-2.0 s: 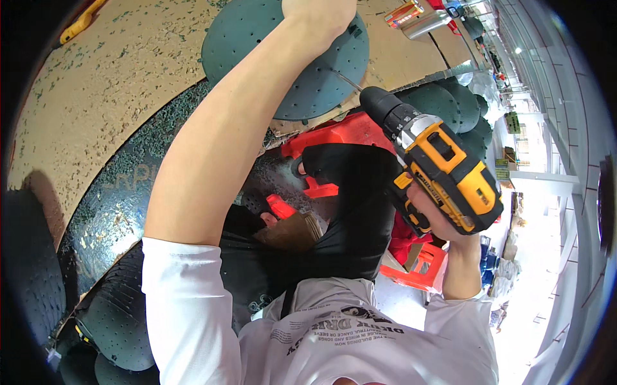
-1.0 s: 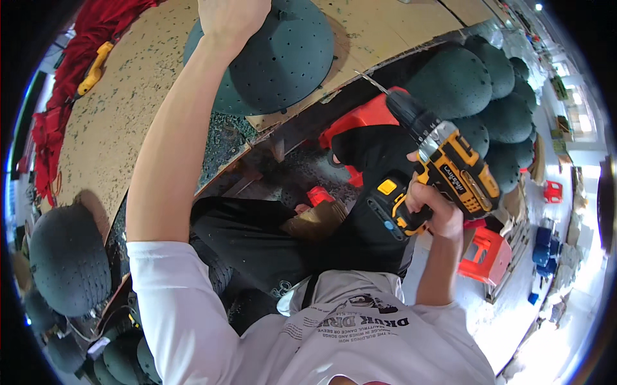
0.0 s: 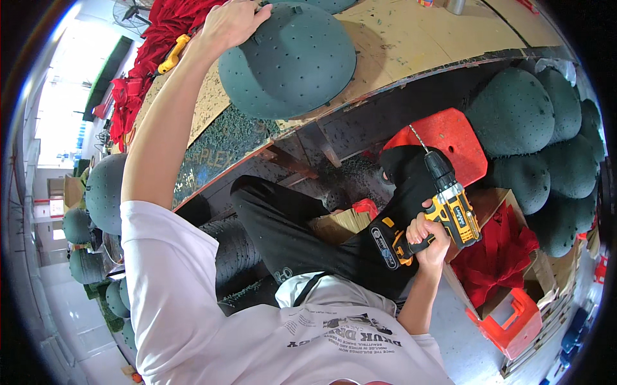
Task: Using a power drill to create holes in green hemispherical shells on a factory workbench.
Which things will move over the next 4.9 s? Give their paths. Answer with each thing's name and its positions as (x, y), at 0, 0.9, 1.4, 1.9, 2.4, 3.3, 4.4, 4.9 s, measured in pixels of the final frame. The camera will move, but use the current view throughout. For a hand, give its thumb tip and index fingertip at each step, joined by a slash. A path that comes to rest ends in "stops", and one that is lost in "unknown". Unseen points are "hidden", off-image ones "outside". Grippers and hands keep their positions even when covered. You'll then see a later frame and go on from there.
yellow and black cordless drill: (449, 210) (385, 187) (373, 187) (364, 165) (403, 201) (416, 121) (422, 121) (421, 111)
green perforated dome shell: (288, 60) (290, 71) (289, 70) (288, 70) (290, 71) (288, 71) (281, 72) (283, 73)
left hand: (267, 7)/(256, 5) (271, 13)/(274, 11) (269, 14)/(273, 12) (270, 14)/(275, 13) (272, 13)/(276, 11) (273, 15)/(277, 14) (269, 15)/(273, 17) (271, 17)/(273, 19)
right hand: (430, 221)/(424, 203) (360, 201)/(359, 195) (354, 199)/(354, 191) (349, 182)/(345, 180) (376, 216)/(379, 208) (392, 165)/(391, 142) (395, 168)/(396, 141) (403, 155)/(400, 145)

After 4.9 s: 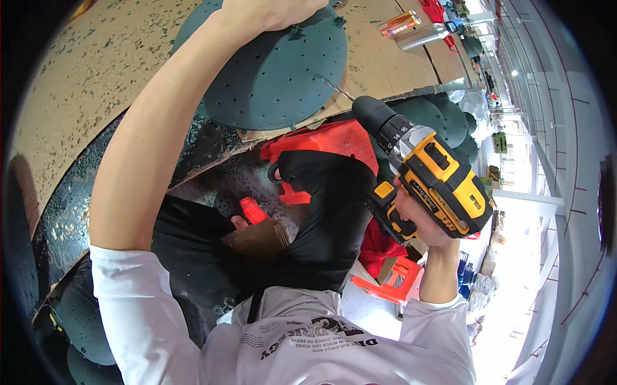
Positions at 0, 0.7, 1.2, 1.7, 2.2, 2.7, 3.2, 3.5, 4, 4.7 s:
yellow and black cordless drill: (430, 171) (407, 135) (417, 199) (384, 205) (384, 206) (382, 205) (380, 206) (342, 218) (325, 211) (329, 211)
green perforated dome shell: (270, 65) (271, 63) (274, 60) (282, 58) (255, 50) (258, 47) (262, 52) (260, 54) (261, 61) (267, 63)
right hand: (404, 197)/(405, 190) (383, 173)/(388, 146) (396, 219)/(390, 199) (373, 220)/(362, 204) (373, 221)/(363, 205) (371, 220)/(362, 204) (362, 223)/(356, 206) (323, 230)/(323, 226) (308, 230)/(305, 229) (303, 234)/(305, 214)

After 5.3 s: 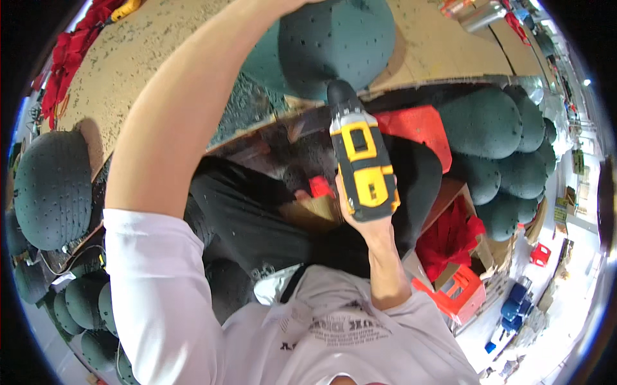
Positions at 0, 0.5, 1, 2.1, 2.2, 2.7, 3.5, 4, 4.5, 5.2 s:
yellow and black cordless drill: (361, 154) (364, 184) (397, 237) (403, 226) (405, 225) (399, 229) (394, 225) (385, 190) (389, 184) (382, 148)
green perforated dome shell: (322, 44) (316, 40) (313, 32) (325, 34) (325, 34) (330, 33) (345, 35) (323, 37) (324, 38) (329, 42)
right hand: (330, 183)/(348, 159) (340, 208)/(352, 184) (367, 253)/(376, 234) (380, 240)/(384, 230) (381, 240)/(385, 230) (376, 240)/(382, 232) (374, 233)/(382, 217) (367, 203)/(370, 186) (370, 197)/(366, 177) (359, 167)/(360, 156)

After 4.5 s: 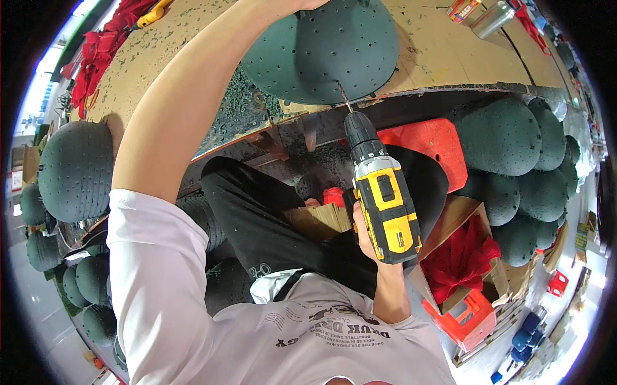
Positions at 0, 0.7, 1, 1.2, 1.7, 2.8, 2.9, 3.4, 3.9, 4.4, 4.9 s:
yellow and black cordless drill: (382, 194) (371, 156) (377, 169) (381, 176) (371, 148) (407, 229) (410, 229) (411, 226) (412, 222) (409, 222) (405, 229)
green perforated dome shell: (321, 48) (327, 52) (329, 50) (327, 50) (327, 49) (332, 46) stops
left hand: outside outside outside outside outside outside (339, 32)/(335, 16) (327, 81)/(335, 72) (334, 83)/(340, 73) outside outside
right hand: (359, 206)/(358, 187) (348, 175)/(349, 163) (354, 188)/(353, 181) (357, 193)/(356, 185) (345, 173)/(355, 152) (375, 242)/(379, 229) (380, 239)/(387, 226) (380, 238)/(385, 229) (381, 237)/(388, 227) (379, 236)/(386, 226) (377, 241)/(386, 230)

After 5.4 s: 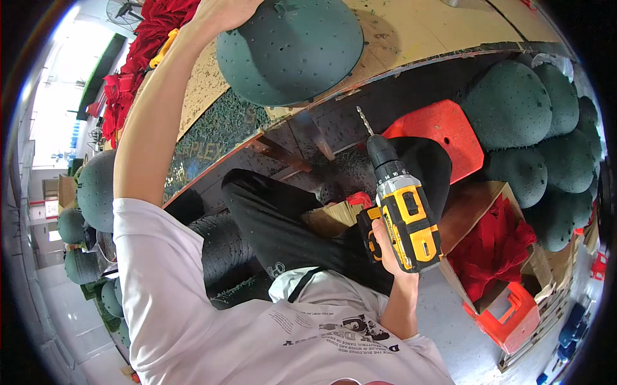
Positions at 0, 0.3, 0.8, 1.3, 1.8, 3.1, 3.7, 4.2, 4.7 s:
yellow and black cordless drill: (404, 210) (395, 209) (375, 180) (372, 171) (376, 176) (355, 151) (349, 129) (393, 203) (400, 218)
left hand: outside outside/(248, 2) outside/(266, 8) outside/(269, 7) outside/(272, 6) outside/(275, 5) outside/(277, 3) outside/(271, 6) outside
right hand: (374, 225)/(381, 212) (366, 224)/(372, 210) (349, 198)/(352, 181) (347, 193)/(348, 180) (354, 200)/(352, 183) (334, 163)/(330, 149) (328, 144)/(331, 134) (366, 210)/(368, 188) (374, 230)/(382, 210)

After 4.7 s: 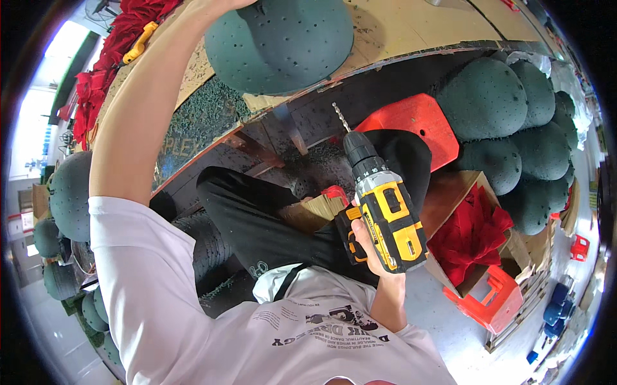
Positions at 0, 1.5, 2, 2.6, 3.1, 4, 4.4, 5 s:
yellow and black cordless drill: (385, 207) (357, 164) (360, 164) (321, 120) (350, 142) (373, 188) (382, 208) (370, 215)
green perforated dome shell: (280, 40) (283, 51) (283, 55) (284, 48) (284, 48) (286, 45) (285, 37) (280, 46)
right hand: (359, 220)/(367, 200) (335, 178)/(351, 144) (325, 176)/(362, 131) (312, 141)/(327, 97) (324, 161)/(350, 118) (349, 197)/(359, 174) (362, 218)/(378, 190) (339, 230)/(369, 187)

